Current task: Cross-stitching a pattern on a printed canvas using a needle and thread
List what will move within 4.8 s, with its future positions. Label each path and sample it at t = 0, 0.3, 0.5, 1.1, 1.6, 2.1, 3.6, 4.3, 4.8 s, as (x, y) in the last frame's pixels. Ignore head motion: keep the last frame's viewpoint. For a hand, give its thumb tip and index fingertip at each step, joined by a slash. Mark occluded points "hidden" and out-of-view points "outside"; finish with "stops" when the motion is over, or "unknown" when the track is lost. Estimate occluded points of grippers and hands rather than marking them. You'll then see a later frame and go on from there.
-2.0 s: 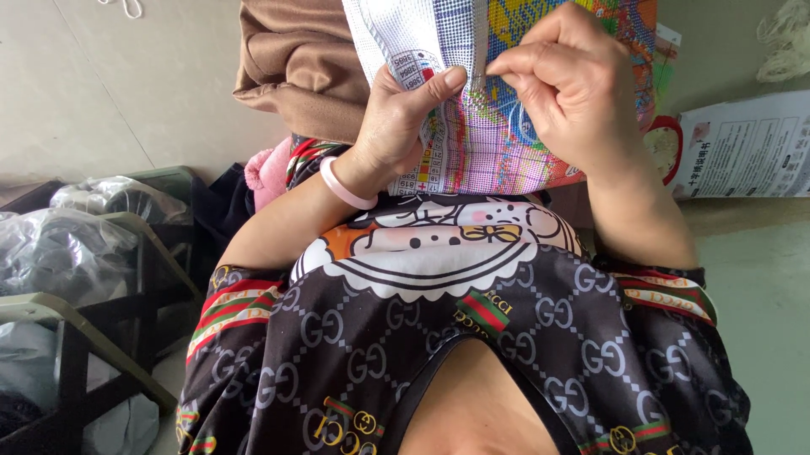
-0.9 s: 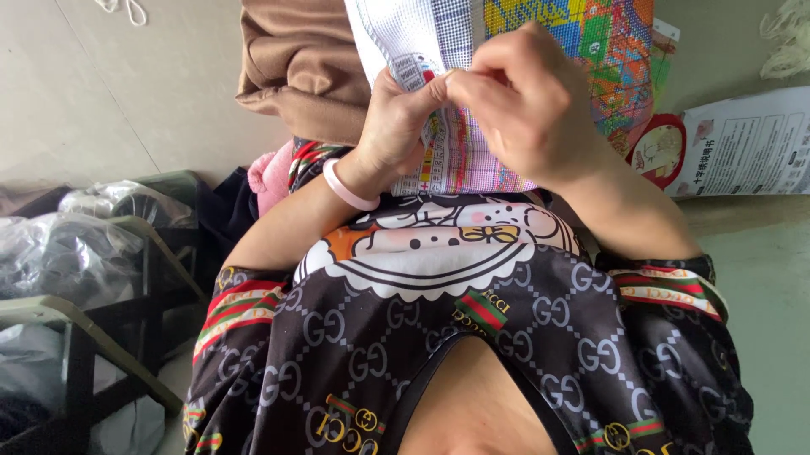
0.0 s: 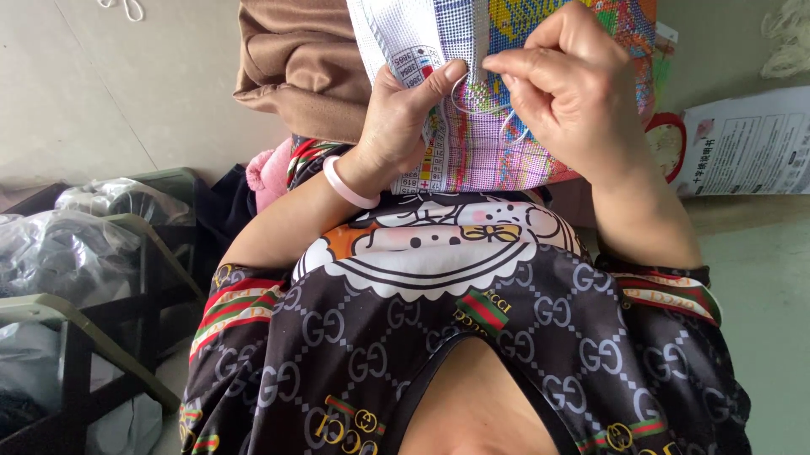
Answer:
needle with white thread: (481, 67) (478, 68) (481, 68) (480, 70) (541, 43) hidden (479, 69) (520, 152) (571, 257)
right hand: (512, 58)/(491, 59) (516, 65)/(487, 63) (504, 57)/(493, 61) (501, 53)/(489, 62) (583, 61)/(545, 50) (597, 85)/(599, 131) (497, 53)/(488, 59) unknown

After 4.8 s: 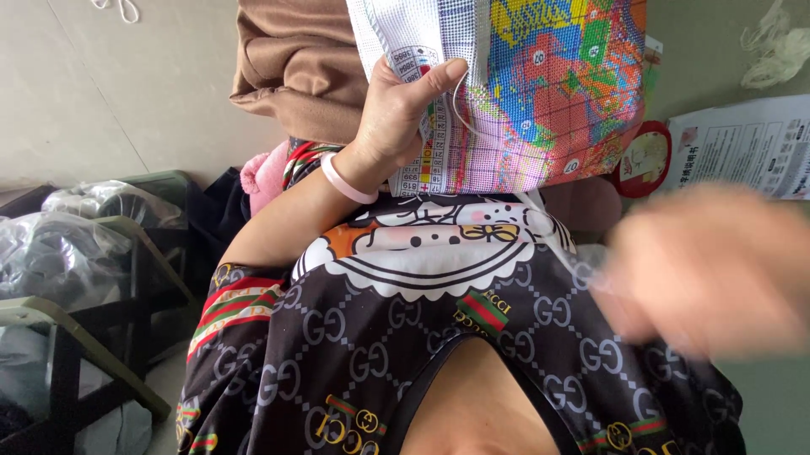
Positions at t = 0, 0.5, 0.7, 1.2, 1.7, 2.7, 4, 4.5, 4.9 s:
needle with white thread: (570, 259) (478, 69) (477, 70) (480, 73) (478, 74) hidden (480, 71) stops
right hand: (716, 119)/(674, 122) (508, 64)/(486, 61) (516, 68)/(486, 64) (507, 57)/(488, 64) (499, 59)/(486, 64) unknown

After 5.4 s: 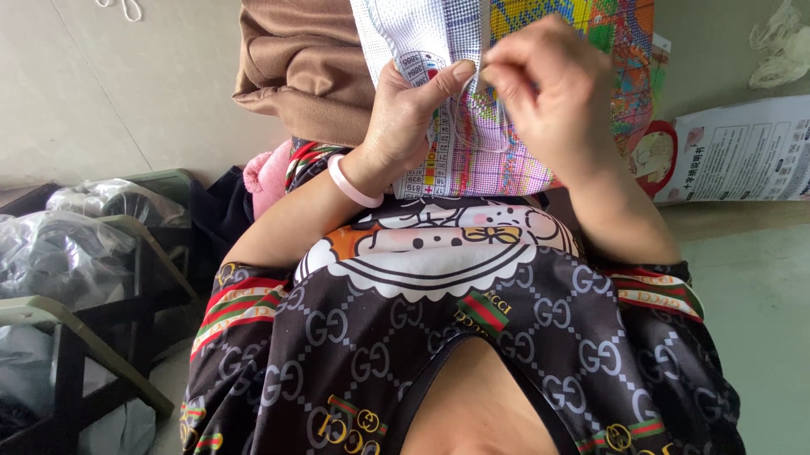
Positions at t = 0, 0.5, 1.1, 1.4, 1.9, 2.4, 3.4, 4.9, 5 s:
printed cross-stitch canvas: (499, 101) (504, 92) (506, 98) (503, 99) (506, 97) stops
needle with white thread: (481, 71) (689, 148) (487, 64) (486, 64) (489, 65) (486, 65) (543, 199) (491, 61) (491, 60)
left hand: (470, 68)/(468, 54) (462, 62)/(459, 41) (468, 60)/(464, 52) (469, 60)/(467, 48) (470, 61)/(467, 46) (470, 64)/(467, 46) (470, 43)/(473, 18) (473, 52)/(473, 38) (474, 54)/(472, 37)
right hand: (488, 59)/(492, 55) outside/(803, 177) (513, 61)/(497, 57) (521, 64)/(495, 60) (515, 46)/(498, 55) (499, 48)/(498, 56) (606, 208)/(612, 222) (512, 46)/(499, 53) (505, 45)/(502, 52)

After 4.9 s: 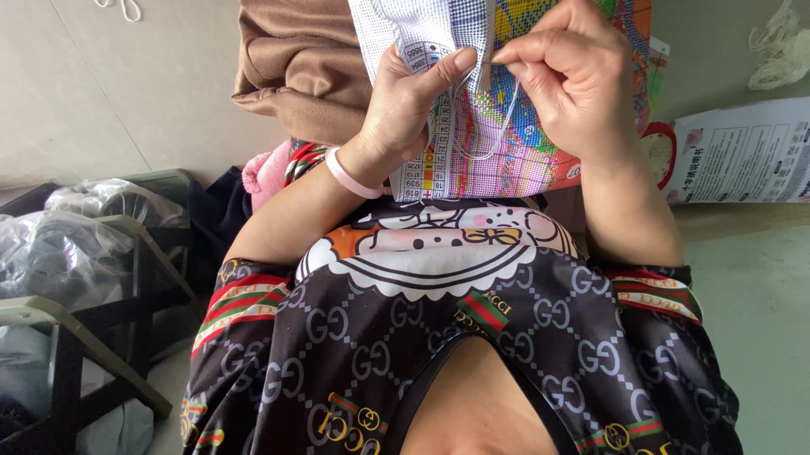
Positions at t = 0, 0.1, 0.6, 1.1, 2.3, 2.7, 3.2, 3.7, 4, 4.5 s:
printed cross-stitch canvas: (506, 95) (505, 95) (507, 93) (505, 95) (506, 96) (504, 95) (487, 106) (509, 92) stops
needle with white thread: (490, 62) (490, 62) (522, 69) (511, 97) (489, 58) (488, 59) (481, 144) (566, 258) (502, 50) (491, 50)
right hand: (511, 47)/(498, 54) (504, 46)/(501, 53) (576, 111)/(575, 116) (545, 76)/(530, 101) (512, 39)/(499, 51) (506, 44)/(500, 50) (496, 44)/(476, 57) (647, 277)/(641, 284) (533, 40)/(513, 42) (522, 49)/(500, 43)

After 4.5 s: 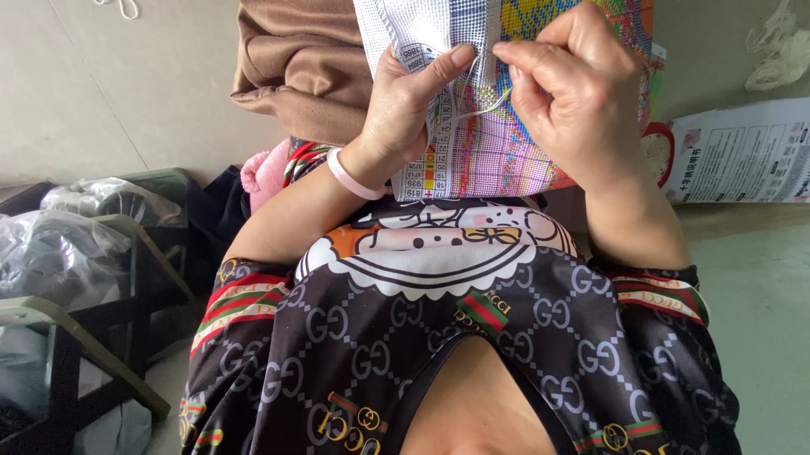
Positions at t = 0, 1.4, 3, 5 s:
needle with white thread: (491, 52) (492, 51) (539, 169) (505, 101)
left hand: (471, 51)/(469, 29) (474, 50)/(474, 28) (464, 59)/(460, 34) (445, 74)/(449, 55)
right hand: (522, 51)/(500, 45) (522, 34)/(506, 44) (642, 181)/(596, 187) (553, 106)/(540, 115)

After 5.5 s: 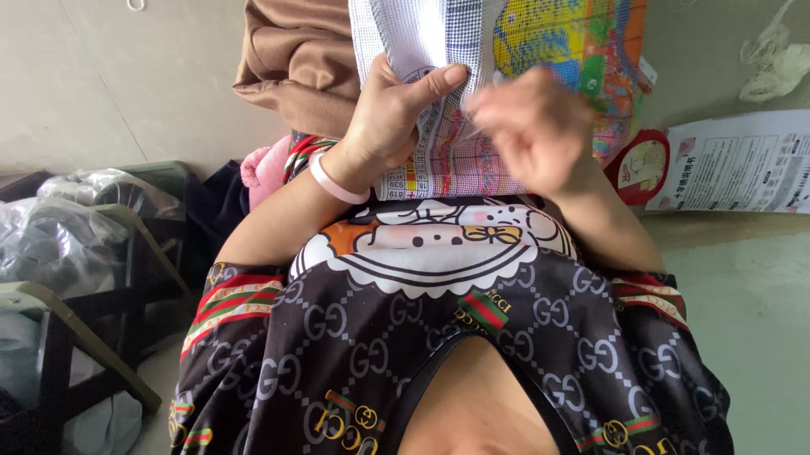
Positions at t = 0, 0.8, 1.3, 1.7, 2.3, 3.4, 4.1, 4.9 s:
printed cross-stitch canvas: (494, 78) (493, 100) (496, 101) (498, 102) (480, 114) (498, 100) stops
needle with white thread: (471, 124) (481, 82) (484, 83) (485, 85) (463, 98) (486, 78) (486, 82) (497, 79)
right hand: (497, 111)/(488, 112) (510, 85)/(493, 77) (509, 72)/(494, 75) (507, 73)/(494, 78) (481, 75)/(466, 77) (513, 76)/(493, 71) (510, 69)/(496, 75) (520, 69)/(519, 70)

